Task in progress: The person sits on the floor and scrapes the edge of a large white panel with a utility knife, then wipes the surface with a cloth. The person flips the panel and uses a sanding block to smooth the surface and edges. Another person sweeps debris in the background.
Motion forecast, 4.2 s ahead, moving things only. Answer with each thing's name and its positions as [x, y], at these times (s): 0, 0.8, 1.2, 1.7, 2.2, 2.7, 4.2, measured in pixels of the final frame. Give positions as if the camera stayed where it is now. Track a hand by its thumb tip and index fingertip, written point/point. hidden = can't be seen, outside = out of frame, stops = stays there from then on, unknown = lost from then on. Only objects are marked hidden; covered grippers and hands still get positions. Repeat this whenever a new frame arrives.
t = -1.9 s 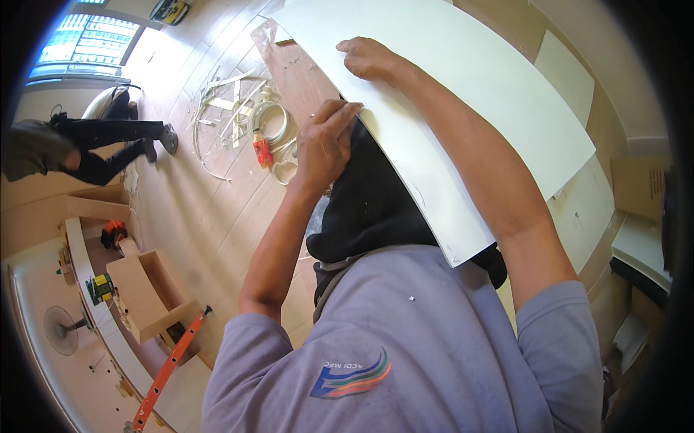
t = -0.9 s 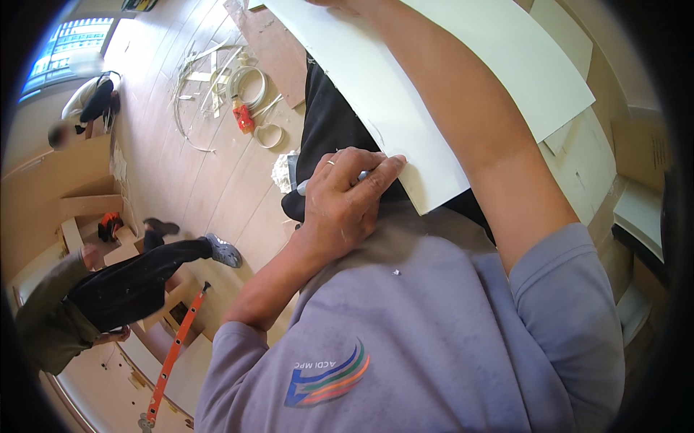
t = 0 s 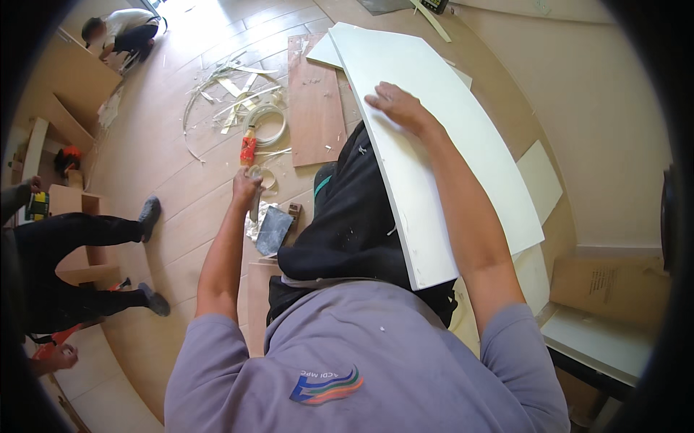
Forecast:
large white panel: [439, 146] [432, 134] [437, 142] [434, 135] [432, 117] [429, 129] [425, 105]
gray utility knife: [255, 202] [290, 233] [277, 222] stops
crumpled white cloth: [256, 222] [256, 222] [256, 222] [256, 222] [259, 220] [261, 219] [365, 126]
left hand: [262, 179]/[250, 167] [289, 200]/[283, 188] [399, 110]/[399, 87] [450, 322]/[494, 284] [356, 140]/[364, 111] [255, 218]/[251, 217] [367, 128]/[356, 119]
right hand: [366, 107]/[377, 87] [408, 110]/[400, 98] [408, 94]/[401, 86] [422, 89]/[418, 79] [426, 116]/[422, 96] [434, 138]/[426, 118] [400, 133]/[391, 116]

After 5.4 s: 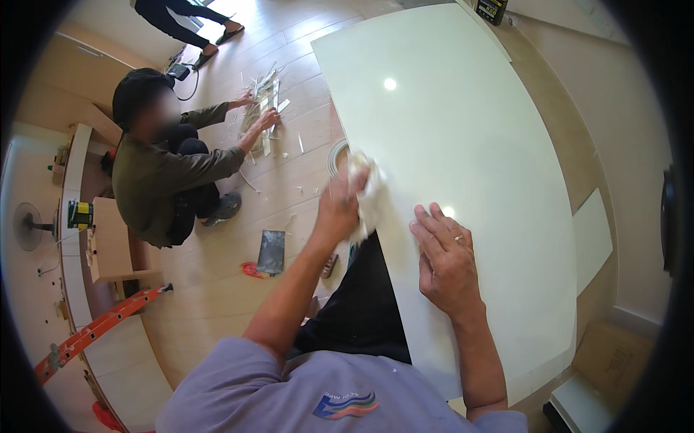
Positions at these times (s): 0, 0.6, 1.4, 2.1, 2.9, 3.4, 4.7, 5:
large white panel: [461, 179] [463, 171] [469, 185] [470, 193] [477, 178] [463, 214] [487, 285] [481, 255]
crumpled white cloth: [367, 195] [329, 76] [363, 134] [339, 93] [402, 72] [322, 81] [452, 358] [471, 385]
left hand: [358, 182]/[366, 165] [326, 71]/[327, 68] [356, 120]/[346, 131] [335, 81]/[326, 91] [426, 100]/[427, 69] [359, 80]/[342, 57] [439, 363]/[468, 332] [440, 425]/[469, 429]
right hand: [430, 249]/[418, 226] [430, 251]/[418, 229] [434, 248]/[425, 227] [429, 248]/[418, 227] [426, 245]/[417, 228] [435, 212]/[428, 197] [497, 288]/[523, 258] [502, 297]/[525, 269]

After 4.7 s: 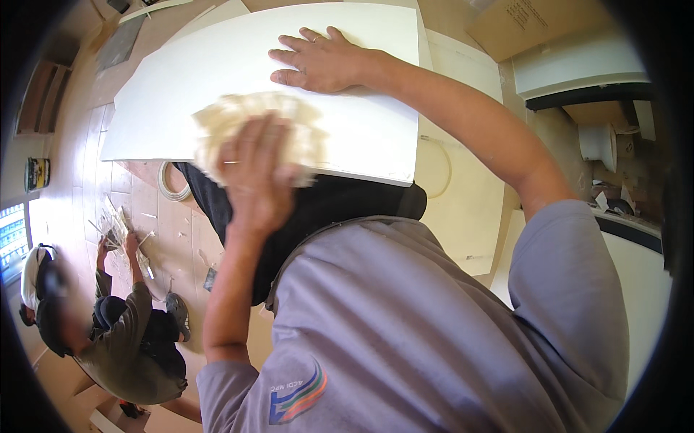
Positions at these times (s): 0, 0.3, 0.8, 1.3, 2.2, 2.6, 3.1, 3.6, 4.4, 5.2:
large white panel: [276, 92] [247, 91] [219, 96] [212, 78] [211, 82] [213, 73] [187, 110] [214, 96] hidden [264, 145]
crumpled white cloth: [260, 139] [382, 137] [112, 153] [147, 144] [248, 222] stops
left hand: [295, 160]/[281, 119] [420, 193]/[442, 157] [121, 137]/[109, 137] [146, 131]/[147, 137] [142, 133]/[153, 130] [136, 120]/[141, 117] [135, 161]/[138, 157] [170, 156]/[154, 141] unknown
right hand: [274, 81]/[274, 51] [293, 80]/[287, 51] [300, 84]/[286, 58] [322, 78]/[307, 52] [318, 76]/[307, 54] [325, 87]/[313, 61] [357, 112]/[313, 75] [345, 92]/[302, 66] unknown

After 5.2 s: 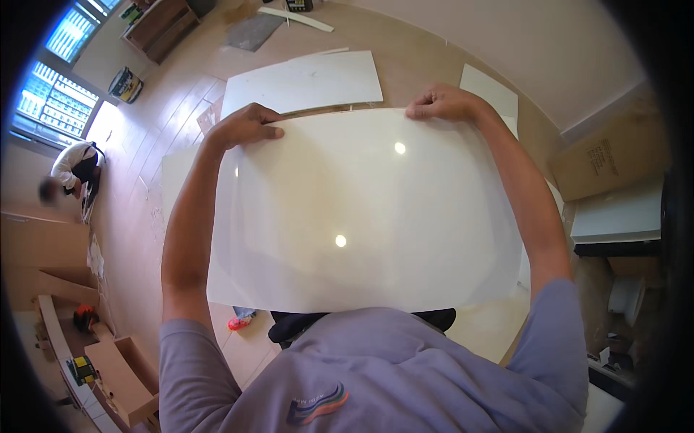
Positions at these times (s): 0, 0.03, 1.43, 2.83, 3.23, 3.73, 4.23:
large white panel: [358, 211] [356, 212] [336, 213] [384, 169] [386, 162] stops
dark gray sandpaper sheet: [245, 313] [245, 313] [245, 313] [245, 313] [243, 292] [259, 277] [259, 277]
left hand: [280, 133]/[282, 130] [279, 134]/[281, 133] [271, 147]/[257, 120] [231, 272]/[226, 274] [257, 302]/[239, 306] [256, 295]/[250, 300] [293, 264]/[283, 263]
right hand: [409, 114]/[412, 115] [405, 113]/[409, 116] [338, 144]/[334, 110] [508, 127]/[512, 113] [507, 123]/[512, 110] [501, 117]/[506, 104] [509, 120]/[513, 108]

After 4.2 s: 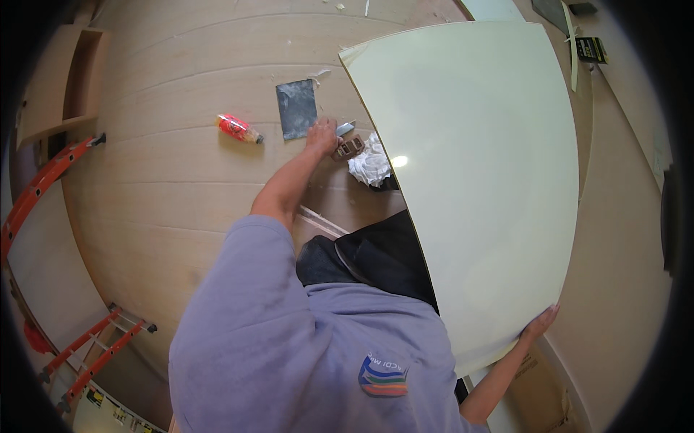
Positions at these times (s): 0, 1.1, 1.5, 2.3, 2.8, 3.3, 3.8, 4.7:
large white panel: [477, 179] [474, 174] [473, 169] [451, 183] stops
gray utility knife: [339, 131] [294, 107] [234, 56] [518, 122] [623, 216] [606, 226] [602, 235] hidden
dark gray sandpaper sheet: [297, 108] [300, 112] [269, 44] [628, 172] [611, 208] [591, 205] [606, 203] [610, 205]
left hand: [340, 140]/[333, 127] [298, 115]/[286, 111] [232, 49]/[244, 46] [616, 189]/[632, 155] [623, 210]/[625, 166] [591, 206]/[590, 192] [607, 223]/[597, 211] [606, 206]/[605, 194]
right hand: [552, 306]/[558, 302] [555, 303]/[560, 298] [581, 257]/[592, 248] [607, 209]/[629, 194] [609, 231]/[611, 210] [582, 217]/[601, 208] [573, 204]/[600, 189] [593, 218]/[603, 217]

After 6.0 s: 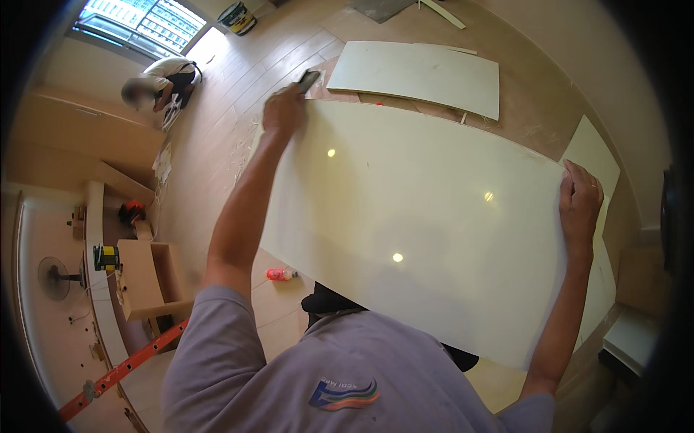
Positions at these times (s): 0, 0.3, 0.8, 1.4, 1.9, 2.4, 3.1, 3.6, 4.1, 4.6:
dark gray sandpaper sheet: [305, 84] [340, 95] [387, 103] [321, 88] [304, 88] [304, 91] [378, 103] [425, 106] [414, 101] [387, 96]
left hand: [303, 95]/[299, 92] [330, 103]/[331, 78] [371, 111]/[375, 100] [312, 104]/[310, 96] [299, 102]/[296, 96] [293, 99]/[294, 91] [360, 109]/[365, 98] [397, 109]/[401, 100] [397, 114]/[401, 106] [373, 106]/[374, 103]
right hand: [567, 175]/[568, 163] [571, 173]/[570, 161] [572, 176]/[572, 166] [568, 173]/[567, 163] [567, 171]/[566, 163] [565, 170]/[564, 162] [565, 168]/[564, 160] [562, 162]/[559, 154] [559, 160]/[558, 151] [555, 159]/[554, 150]

